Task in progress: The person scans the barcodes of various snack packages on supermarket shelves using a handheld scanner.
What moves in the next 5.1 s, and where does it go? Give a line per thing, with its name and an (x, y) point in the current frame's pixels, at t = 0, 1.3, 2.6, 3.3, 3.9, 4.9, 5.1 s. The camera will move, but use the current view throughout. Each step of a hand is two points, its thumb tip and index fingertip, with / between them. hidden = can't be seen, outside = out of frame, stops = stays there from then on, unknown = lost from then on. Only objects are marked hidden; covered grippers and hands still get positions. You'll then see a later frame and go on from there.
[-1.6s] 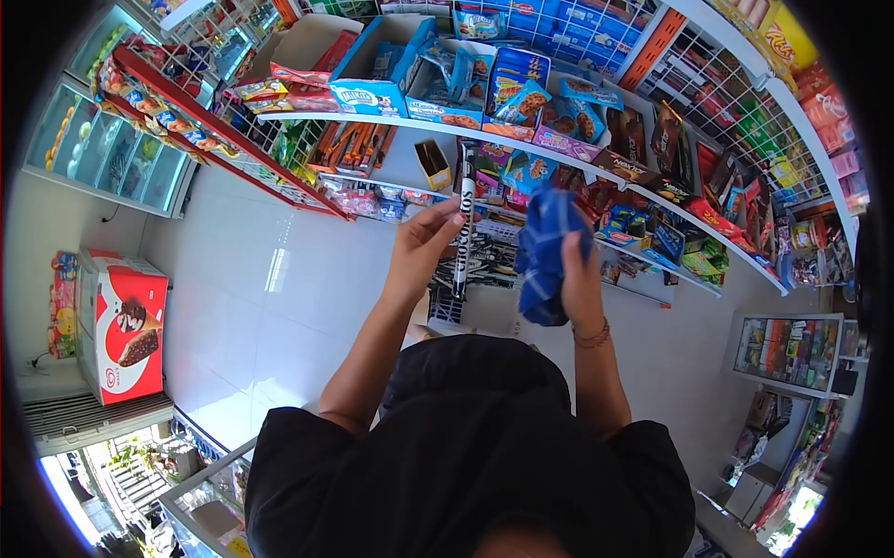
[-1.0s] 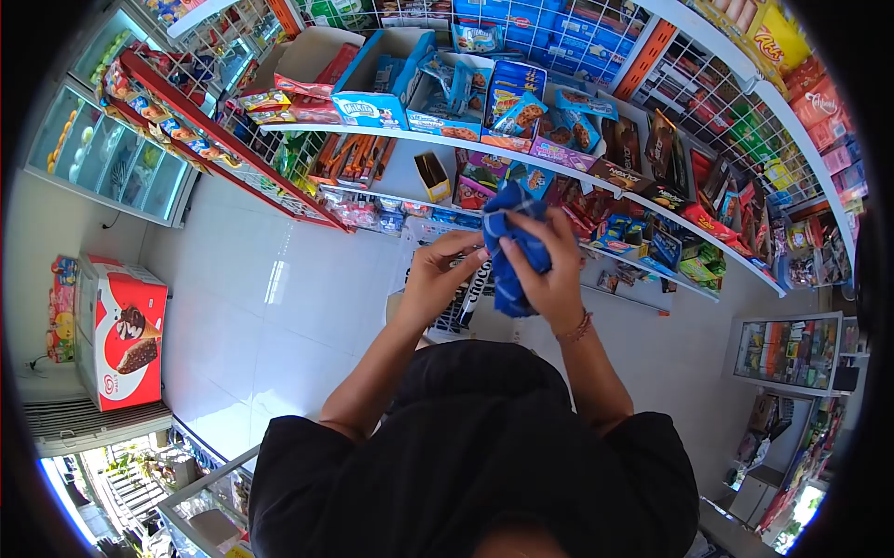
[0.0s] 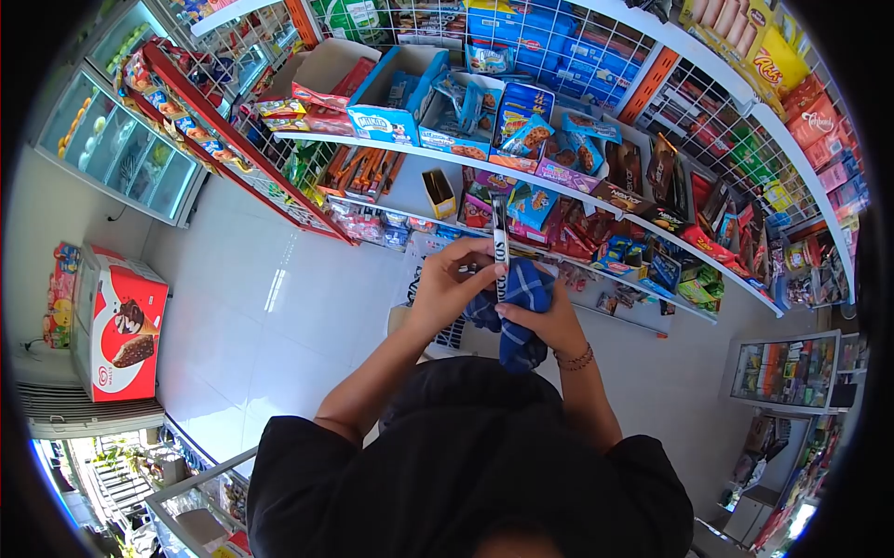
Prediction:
blue plaid cloth: (518, 310) (563, 285) (585, 237) (686, 92) (648, 53) (603, 69) (604, 67)
Chocolatos wafer stick pack: (500, 254) (505, 228) (550, 160) outside hidden hidden hidden
left hand: (499, 271)/(498, 247) (493, 246)/(504, 217) (561, 153)/(548, 125) outside outside outside outside
right hand: (502, 311)/(512, 271) (570, 244)/(575, 194) (553, 260)/(557, 246) (708, 65)/(721, 45) (655, 2)/outside (591, 9)/outside (586, 4)/outside

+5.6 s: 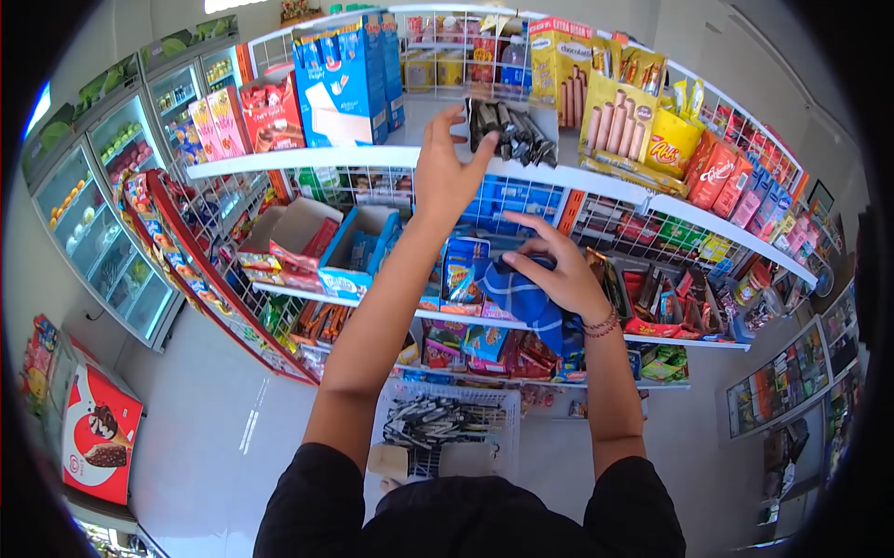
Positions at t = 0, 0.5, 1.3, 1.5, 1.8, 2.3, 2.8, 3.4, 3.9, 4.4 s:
blue plaid cloth: (525, 296) (527, 373) (520, 453) (526, 455) (524, 446) (468, 422) (491, 386) (493, 393) (518, 377) (496, 394)
Chocolatos wafer stick pack: hidden hidden hidden hidden (444, 425) (472, 402) (485, 400) (497, 388) (506, 392) (508, 377)
left hand: (492, 140)/(459, 111) (460, 179)/(436, 150) (446, 409)/(447, 416) (444, 407)/(447, 414) (453, 435)/(458, 435) (458, 439)/(461, 434) (461, 438)/(467, 432) (468, 431)/(473, 422) (459, 417)/(475, 423) (479, 424)/(485, 418)
right hand: (512, 261)/(511, 216) (529, 343)/(521, 326) (530, 419)/(519, 431) (535, 421)/(525, 434) (541, 414)/(523, 421) (478, 407)/(466, 411) (501, 380)/(495, 376) (505, 384)/(497, 378) (544, 355)/(532, 343) (506, 395)/(500, 385)

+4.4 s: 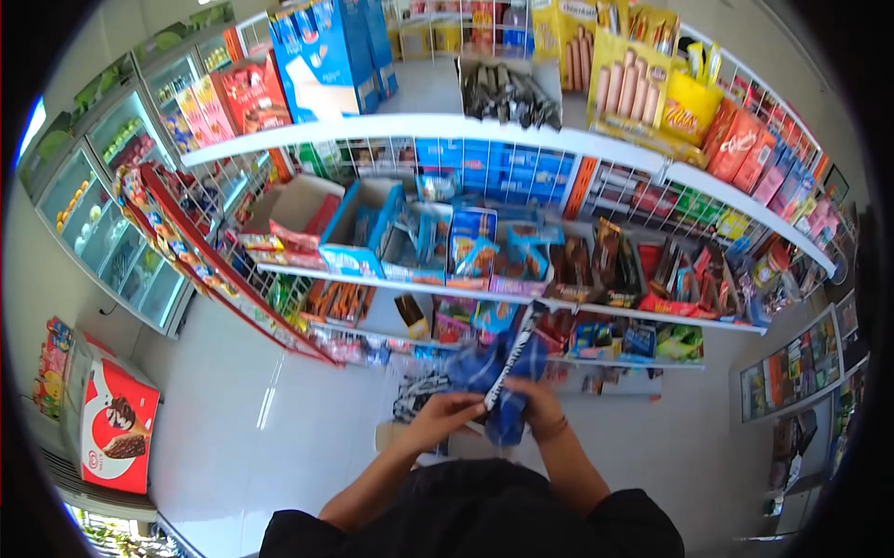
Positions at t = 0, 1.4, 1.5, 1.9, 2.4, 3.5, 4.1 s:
blue plaid cloth: (500, 377) (506, 401) (504, 400) (525, 397) (530, 384) (559, 194) (537, 201)
Chocolatos wafer stick pack: (513, 359) (473, 365) (472, 361) (414, 312) (515, 272) (513, 101) hidden
left hand: (480, 409)/(488, 402) (462, 357)/(462, 349) (464, 352)/(463, 346) (380, 281)/(391, 277) (499, 213)/(521, 211) (498, 135)/(497, 108) (474, 94)/(451, 54)
right hand: (510, 379)/(505, 367) (489, 402)/(498, 370) (485, 404)/(496, 370) (503, 408)/(523, 358) (524, 383)/(531, 347) (547, 150)/(567, 93) (510, 163)/(528, 97)

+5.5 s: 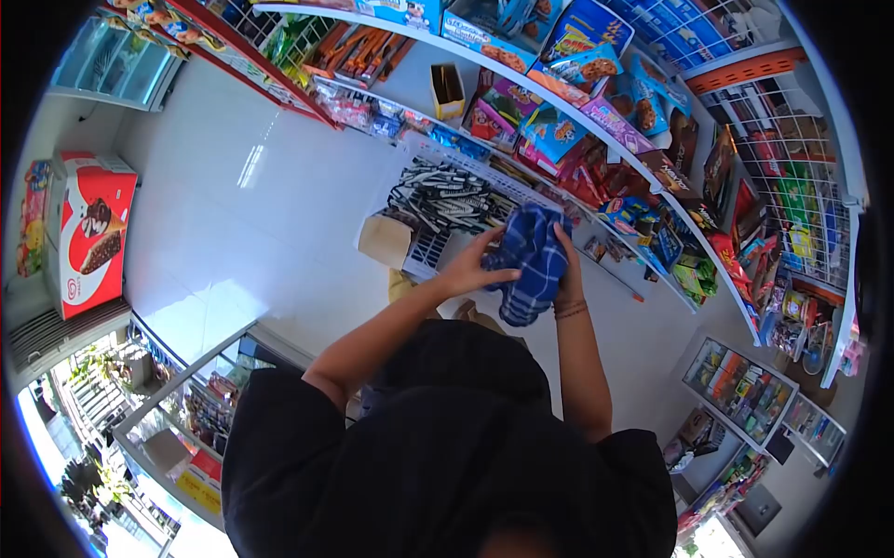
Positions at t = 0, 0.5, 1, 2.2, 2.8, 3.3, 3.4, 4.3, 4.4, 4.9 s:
blue plaid cloth: (529, 261) (513, 260) (519, 285) (551, 281) (571, 262) (562, 241) (578, 242) (589, 265) (596, 242) (511, 314)
Chocolatos wafer stick pack: hidden hidden hidden (549, 275) (535, 277) (501, 278) (505, 289) (525, 303) (527, 281) (483, 213)
left hand: (511, 270)/(501, 227) (504, 274)/(497, 246) (434, 220)/(435, 230) (511, 322)/(521, 320) (502, 317)/(498, 317) (485, 314)/(484, 293) (481, 320)/(482, 300) (501, 318)/(516, 306) (491, 299)/(505, 288) (465, 255)/(470, 233)
right hand: (557, 226)/(539, 222) (517, 253)/(509, 246) (519, 275)/(519, 270) (531, 295)/(517, 281) (560, 258)/(556, 236) (540, 235)/(534, 210) (573, 229)/(562, 205) (576, 260)/(566, 239) (606, 234)/(587, 212) (490, 339)/(499, 271)

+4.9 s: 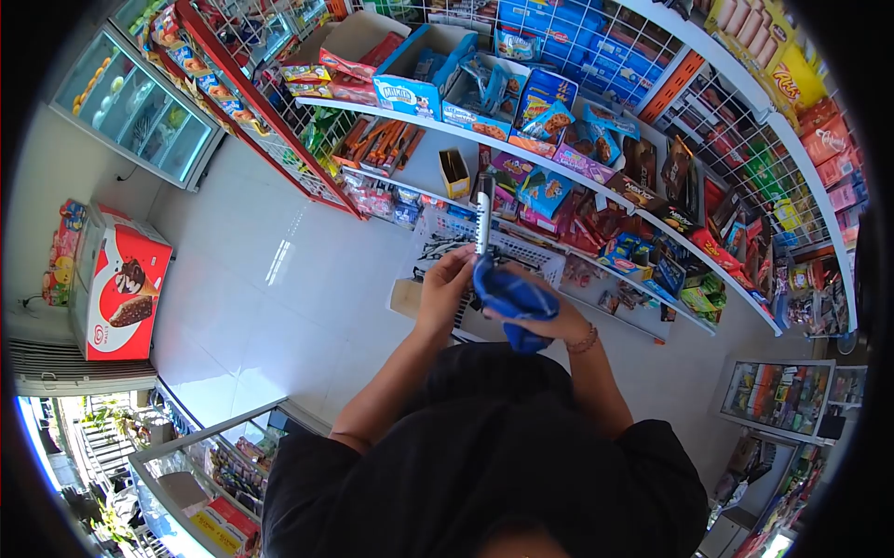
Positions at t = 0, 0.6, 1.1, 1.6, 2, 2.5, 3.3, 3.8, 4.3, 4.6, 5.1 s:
blue plaid cloth: (515, 301) (534, 306) (553, 292) (605, 266) (568, 315) (610, 280) (689, 267) (779, 211) (737, 56) (711, 55) (669, 73)
Chocolatos wafer stick pack: (483, 230) (484, 231) (477, 230) (497, 191) (523, 179) (529, 159) (622, 218) (739, 107) outside hidden hidden
left hand: (474, 261)/(477, 249) (478, 260)/(482, 249) (486, 258)/(484, 242) (500, 225)/(499, 211) (523, 219)/(520, 193) (536, 196)/(529, 173) (574, 211)/(599, 202) (642, 5)/outside outside outside outside
right hand: (501, 320)/(502, 273) (518, 331)/(518, 282) (531, 309)/(539, 259) (579, 285)/(593, 242) (553, 336)/(553, 278) (618, 261)/(613, 253) (681, 250)/(685, 215) (788, 208)/(796, 183) (719, 15)/outside (696, 23)/(709, 6) (660, 49)/(664, 35)

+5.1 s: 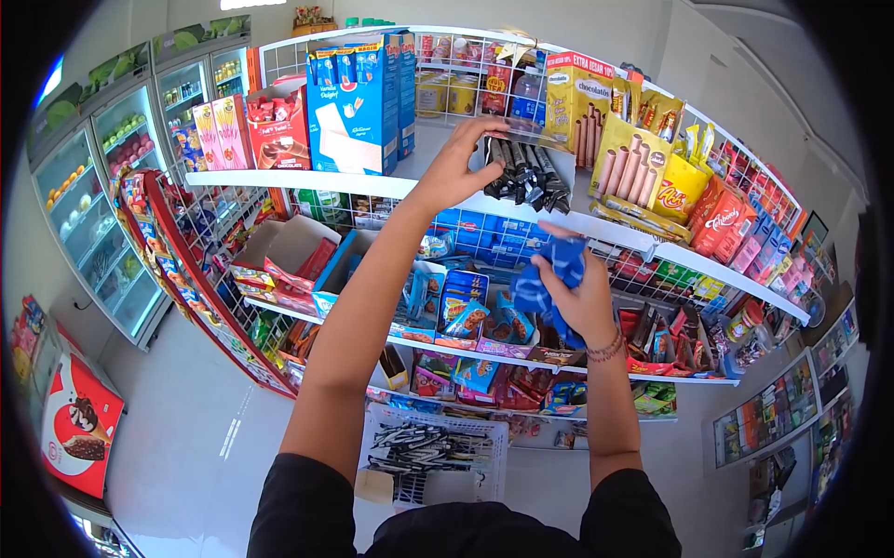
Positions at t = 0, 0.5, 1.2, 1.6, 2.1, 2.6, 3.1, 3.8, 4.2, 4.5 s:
blue plaid cloth: (550, 285) (507, 436) (453, 449) (492, 457) (483, 478) (463, 499) (494, 498) (486, 495) (478, 466) (447, 464)
Chocolatos wafer stick pack: hidden hidden hidden hidden hidden hidden hidden (420, 466) (468, 465) (449, 466)
left hand: (500, 165)/(506, 126) (475, 361)/(458, 326) (412, 443)/(416, 445) (435, 474)/(421, 451) (467, 491)/(464, 474) (470, 481)/(473, 487) (426, 472)/(427, 476) (428, 470)/(429, 471) (459, 492)/(462, 486) (450, 501)/(447, 496)
right hand: (542, 266)/(544, 249) (521, 398)/(515, 397) (508, 416)/(503, 412) (508, 436)/(511, 434) (509, 446)/(511, 442) (470, 506)/(469, 466) (497, 492)/(506, 485) (490, 487)/(497, 482) (492, 453)/(482, 455) (461, 466)/(453, 455)

